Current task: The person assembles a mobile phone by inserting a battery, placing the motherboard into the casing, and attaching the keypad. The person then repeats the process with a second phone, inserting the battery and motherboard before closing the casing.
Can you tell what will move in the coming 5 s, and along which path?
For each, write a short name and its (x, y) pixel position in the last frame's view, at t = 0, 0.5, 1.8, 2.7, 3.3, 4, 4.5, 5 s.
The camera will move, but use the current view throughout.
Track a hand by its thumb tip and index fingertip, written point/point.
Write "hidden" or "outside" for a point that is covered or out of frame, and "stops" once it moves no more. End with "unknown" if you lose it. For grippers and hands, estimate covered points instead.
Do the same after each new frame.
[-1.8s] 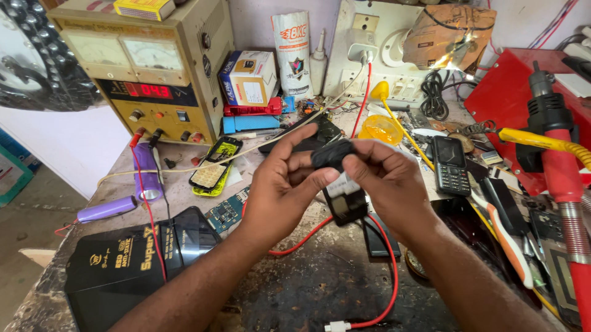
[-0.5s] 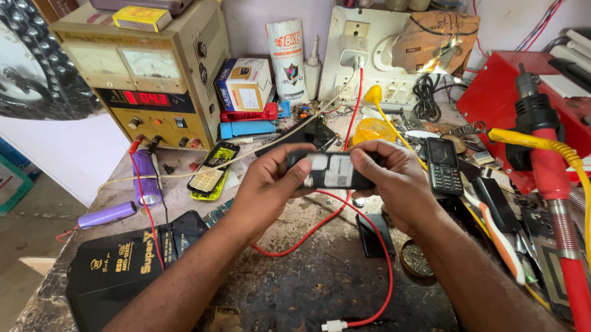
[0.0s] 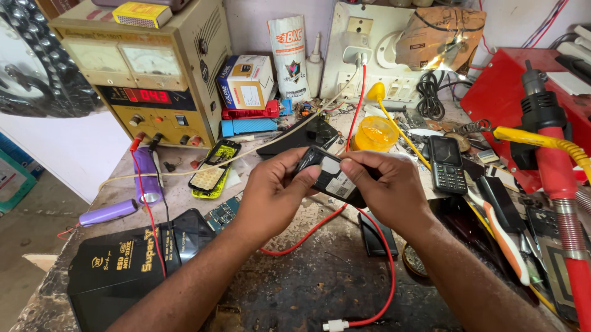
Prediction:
black phone body with white label: (334, 178) (329, 172) (316, 141) (292, 161) (311, 170) (241, 125) (252, 130) (264, 139)
black keypad phone front casing: (447, 165) (447, 165) (447, 165) (447, 165) (447, 165) (440, 150) (458, 149) (463, 214)
left hand: (316, 169)/(323, 156) (327, 179)/(316, 148) (302, 156)/(292, 139) (287, 156)/(298, 150) (299, 150)/(324, 163) (206, 112)/(256, 111) (225, 116)/(273, 116) (240, 124)/(279, 125)
right hand: (344, 167)/(342, 160) (341, 166)/(337, 148) (351, 158)/(349, 144) (483, 204)/(484, 193) (484, 301)/(496, 281) (423, 174)/(461, 163) (467, 156)/(478, 144) (461, 240)/(476, 226)

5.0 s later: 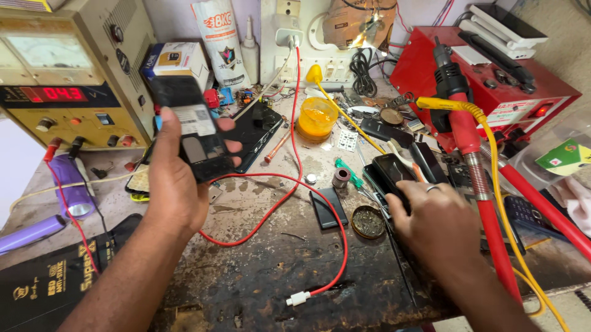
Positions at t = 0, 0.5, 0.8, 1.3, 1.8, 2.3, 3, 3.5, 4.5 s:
black phone body with white label: (194, 127) (287, 170) (264, 167) (267, 168) (270, 171) (274, 173) (279, 169) (279, 171) (274, 175)
black keypad phone front casing: (395, 175) (392, 171) (392, 173) (381, 152) (286, 170) (293, 171) (282, 163) (283, 166) (277, 170)
left hand: (163, 114)/(209, 111) (295, 195)/(277, 139) (260, 161)/(280, 155) (248, 153)/(281, 154) (279, 169)/(277, 153) (287, 176)/(277, 153) (271, 163)/(263, 150) (272, 164)/(266, 148) (266, 168)/(242, 126)
right hand: (393, 197)/(403, 184) (379, 188)/(400, 170) (383, 196)/(405, 176) (408, 155)/(387, 152) (282, 207)/(288, 168) (311, 193)/(307, 167) (320, 176)/(307, 154) (283, 212)/(320, 148) (270, 217)/(305, 168)

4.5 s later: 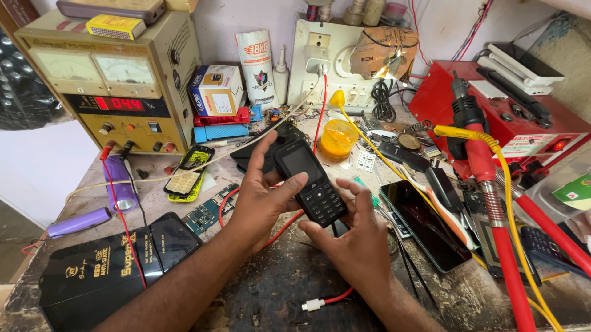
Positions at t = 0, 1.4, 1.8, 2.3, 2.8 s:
black keypad phone front casing: (310, 183) (336, 133) (390, 137) (363, 119) (354, 119)
yellow-green and black phone casing: (188, 172) (188, 172) (199, 159) (203, 161) (206, 161)
left hand: (301, 180)/(281, 142) (208, 186)/(168, 167) (216, 191)/(174, 172) (217, 185)/(175, 159) (214, 176)/(178, 145)
right hand: (302, 223)/(337, 182) (341, 140)/(353, 139) (387, 153)/(411, 152) (362, 136)/(378, 123) (350, 152)/(369, 137)

